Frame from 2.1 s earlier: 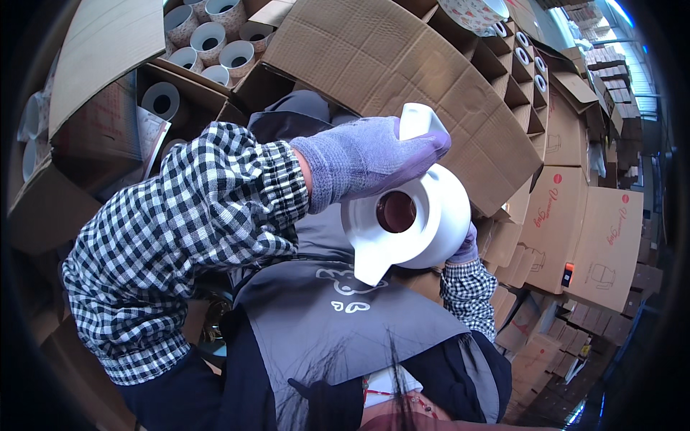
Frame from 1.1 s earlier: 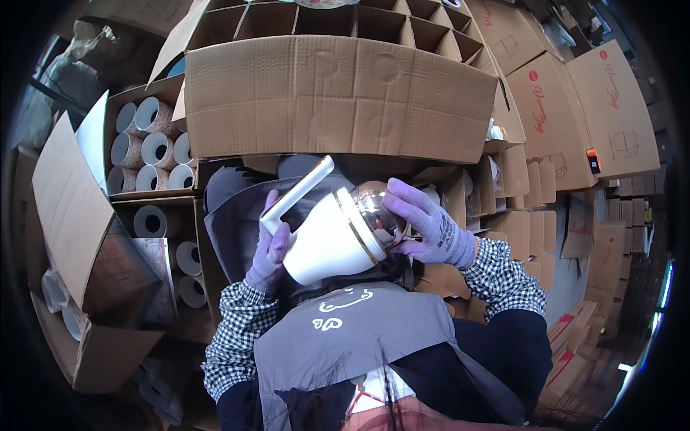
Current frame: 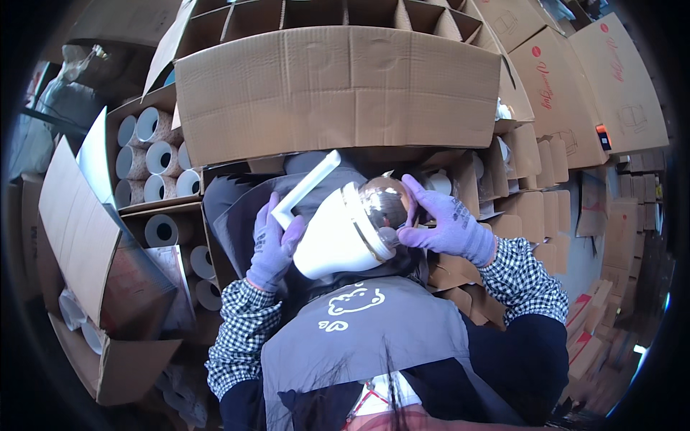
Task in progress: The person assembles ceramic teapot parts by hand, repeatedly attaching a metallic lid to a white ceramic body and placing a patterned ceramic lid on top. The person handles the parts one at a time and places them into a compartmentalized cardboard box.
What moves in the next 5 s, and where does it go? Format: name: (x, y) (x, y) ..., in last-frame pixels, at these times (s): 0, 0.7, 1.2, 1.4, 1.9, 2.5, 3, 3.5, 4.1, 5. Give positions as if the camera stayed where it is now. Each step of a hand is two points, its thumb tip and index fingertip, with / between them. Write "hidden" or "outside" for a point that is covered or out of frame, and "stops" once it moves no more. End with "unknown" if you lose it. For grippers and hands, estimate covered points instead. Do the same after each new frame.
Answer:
white teapot body with handle and gold trim: (336, 233) (290, 265) (397, 239) (376, 252) (372, 270) (340, 290) (267, 304) (284, 306) stops
shiny metallic glass liner: (383, 206) (402, 206) (406, 220) (407, 225) (424, 257) (406, 262) (414, 197) (397, 178) (381, 148) (394, 141)
white silicone sealing ring: hidden hidden hidden hidden hidden hidden (312, 205) (312, 207) (297, 165) (277, 156)
left hand: (299, 226)/(272, 193) (311, 220)/(318, 189) (395, 141)/(392, 109) (379, 171)/(363, 127) (358, 212)/(347, 181) (332, 212)/(330, 191) (220, 262)/(219, 237) (297, 212)/(279, 205) (304, 175)/(304, 170) (284, 149)/(268, 118)
right hand: (401, 238)/(407, 179) (416, 225)/(411, 182) (467, 220)/(450, 205) (466, 208)/(443, 197) (460, 176)/(429, 181) (438, 174)/(401, 183) (456, 173)/(426, 170) (452, 158)/(419, 147) (444, 148)/(418, 127) (476, 165)/(441, 120)

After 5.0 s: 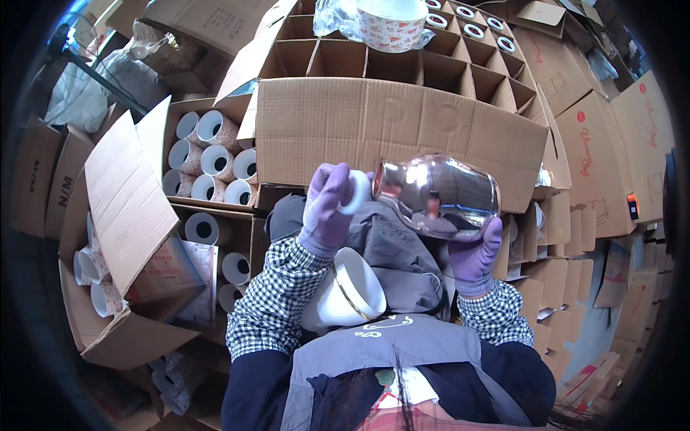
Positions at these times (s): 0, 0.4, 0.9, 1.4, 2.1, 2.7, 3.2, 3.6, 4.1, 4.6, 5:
shiny metallic glass liner: (440, 197) (425, 197) (428, 194) (434, 195) (425, 201) (425, 202) (417, 204) (405, 215) (415, 229) (405, 258) (401, 270)
white silicone sealing ring: (354, 192) (349, 143) (346, 173) (354, 175) (364, 186) (356, 195) (362, 203) (367, 214) (378, 241) (360, 280) hidden
left hand: (357, 187)/(352, 162) (366, 186)/(356, 144) (347, 177)/(354, 157) (343, 168)/(349, 148) (352, 184)/(366, 151) (387, 223)/(352, 145) (336, 175)/(353, 150) (309, 166)/(343, 141) (299, 245)/(285, 207) (301, 287)/(293, 251) (290, 305)/(286, 260)
right hand: (496, 224)/(478, 186) (480, 229)/(479, 186) (486, 224)/(478, 184) (493, 244)/(490, 182) (488, 209)/(458, 181) (489, 227)/(467, 186) (471, 206)/(447, 189) (454, 211)/(419, 204) (459, 217)/(427, 212) (439, 247)/(428, 226) (424, 275)/(424, 232)

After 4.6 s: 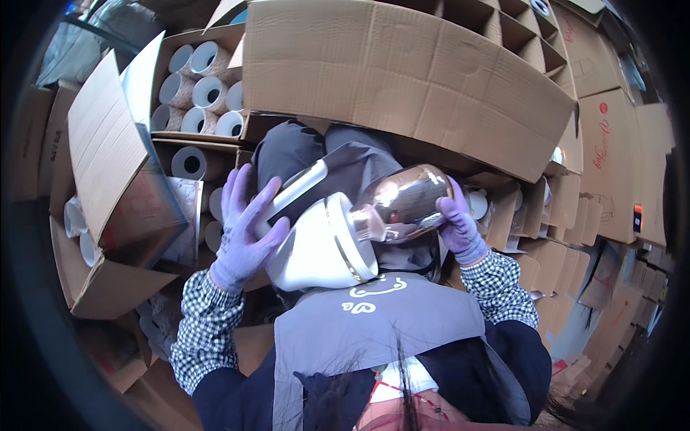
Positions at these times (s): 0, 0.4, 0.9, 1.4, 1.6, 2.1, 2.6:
white teapot body with handle and gold trim: (320, 246) (348, 251) (328, 274) (397, 231) (399, 232) (392, 234) (372, 237)
shiny metallic glass liner: (403, 205) (397, 218) (393, 220) (416, 211) (416, 211) (410, 206) (402, 209)
left hand: (282, 227)/(275, 184) (265, 247)/(268, 194) (299, 261)/(286, 198) (420, 172)/(425, 114) (407, 157)/(415, 128) (400, 159)/(403, 132) (379, 163)/(377, 144)
right hand: (443, 199)/(433, 174) (423, 228)/(427, 179) (408, 246)/(407, 180) (427, 203)/(431, 164) (415, 204)/(422, 157) (460, 184)/(429, 157) (468, 181)/(444, 166)

